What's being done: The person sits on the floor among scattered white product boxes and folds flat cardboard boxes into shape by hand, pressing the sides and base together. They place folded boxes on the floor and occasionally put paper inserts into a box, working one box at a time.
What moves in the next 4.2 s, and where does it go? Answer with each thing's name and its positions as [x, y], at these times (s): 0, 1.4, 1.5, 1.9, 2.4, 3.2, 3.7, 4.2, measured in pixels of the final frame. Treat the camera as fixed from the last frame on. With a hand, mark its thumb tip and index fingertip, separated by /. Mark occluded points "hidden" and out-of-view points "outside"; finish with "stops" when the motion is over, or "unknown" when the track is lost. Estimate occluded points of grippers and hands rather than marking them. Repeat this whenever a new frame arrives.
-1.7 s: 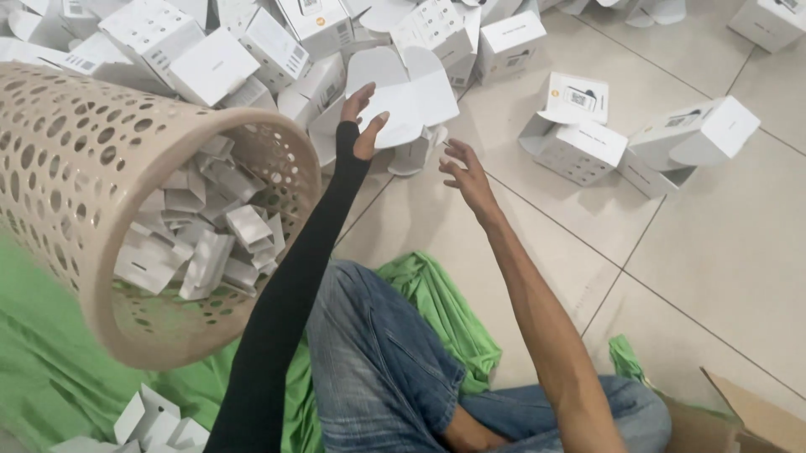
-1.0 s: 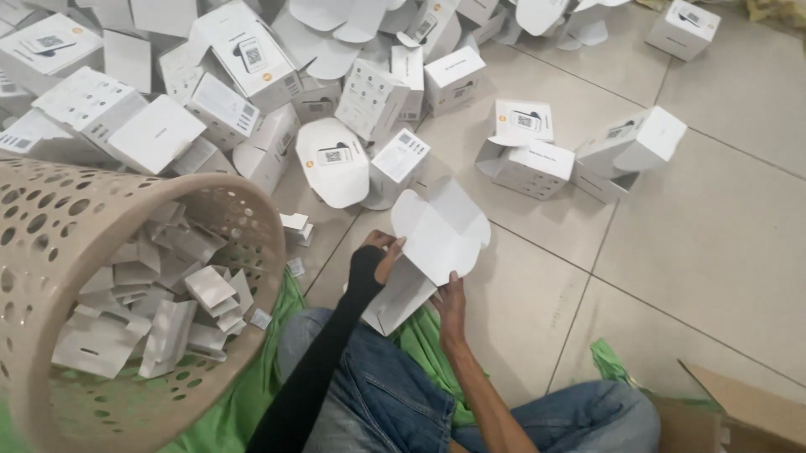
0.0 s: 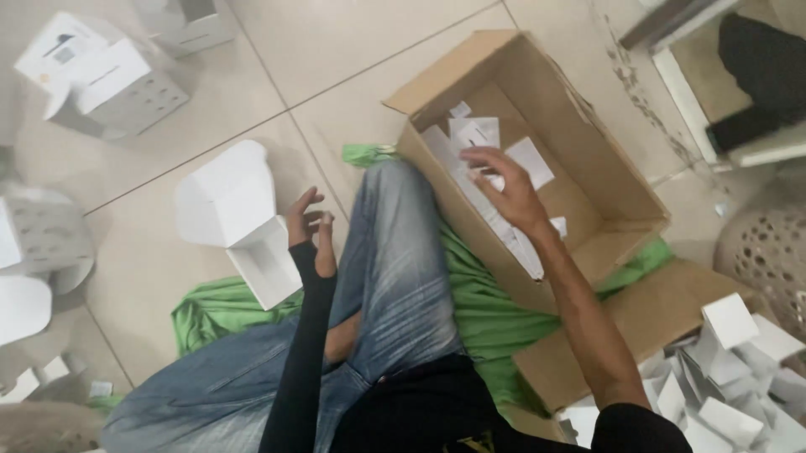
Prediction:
bunch of white paper leaflets: [475, 136] [502, 138] [502, 136] [509, 149] [505, 158] [504, 161] [437, 211] [297, 279]
left hand: [326, 216]/[311, 189] [501, 127]/[497, 123] [503, 126]/[498, 124] [503, 142]/[504, 140] [508, 153]/[504, 128] [497, 158]/[499, 135] [416, 203]/[421, 185] [303, 281]/[284, 264]
right hand: [471, 176]/[464, 156] [535, 192]/[547, 177] [522, 209]/[537, 205] [541, 181]/[547, 184] [534, 233]/[526, 214] [533, 231]/[540, 225] [472, 215]/[478, 184] [305, 284]/[299, 245]

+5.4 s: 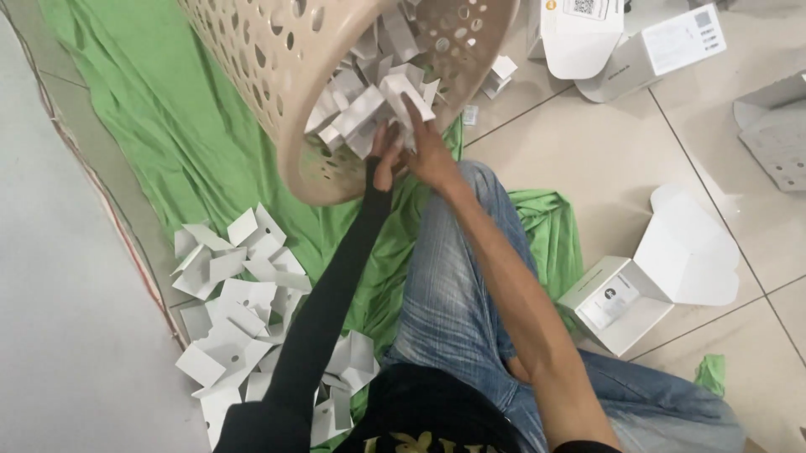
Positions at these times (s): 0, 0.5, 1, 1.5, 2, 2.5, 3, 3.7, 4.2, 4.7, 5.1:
white product box with hinged lid: [645, 277] [645, 277] [645, 277] [645, 277] [645, 277] [645, 277] [645, 277] [645, 277] [645, 277] [645, 277] [672, 269]
folded white cardboard insert with slot: [407, 101] [538, 284] [654, 337] [632, 325] [640, 318] [640, 318] [640, 318] [640, 318] [640, 318] hidden hidden
white cardboard tray insert with hole: hidden hidden hidden hidden hidden [320, 318] [333, 325] [611, 373] [692, 345] [655, 309] [666, 297]
left hand: [394, 145]/[380, 120] [522, 262]/[540, 230] [657, 318]/[662, 303] [637, 309]/[641, 299] [321, 283]/[319, 270] [333, 347]/[310, 305] [338, 345]/[331, 319] [618, 340]/[622, 327] [659, 331]/[699, 296] [634, 296]/[644, 234] [635, 298]/[665, 256]
right hand: [394, 141]/[406, 88] [557, 290]/[559, 273] [700, 359]/[716, 346] [673, 335]/[674, 325] [406, 291]/[398, 286] [355, 322]/[333, 309] [405, 344]/[393, 326] [649, 442]/[685, 384] [720, 388]/[756, 347] [689, 335]/[737, 325] [662, 322]/[711, 299]

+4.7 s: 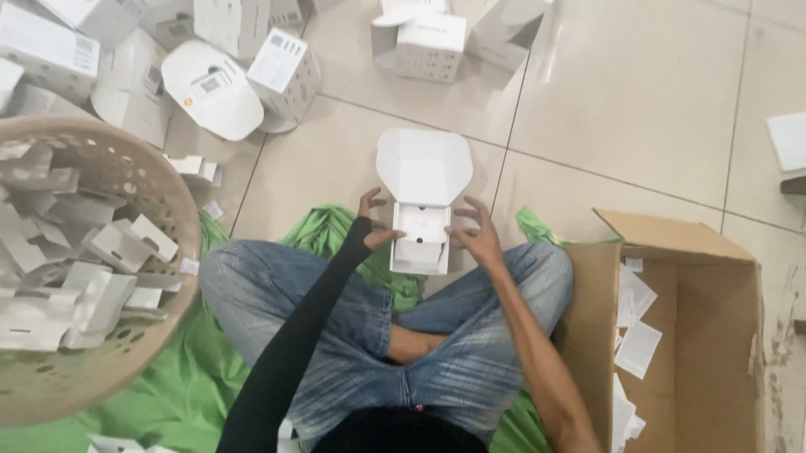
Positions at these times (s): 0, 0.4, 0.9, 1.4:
white product box with hinged lid: [422, 201] [427, 190] [429, 193] [424, 220]
white cardboard tray insert with hole: [421, 230] [426, 214] [424, 227] [423, 231]
left hand: [402, 234]/[374, 189] [413, 232]/[403, 189] [412, 206]/[400, 167] [410, 213]/[406, 202]
right hand: [445, 230]/[468, 195] [435, 233]/[449, 191] [446, 198]/[464, 173] [444, 218]/[452, 201]

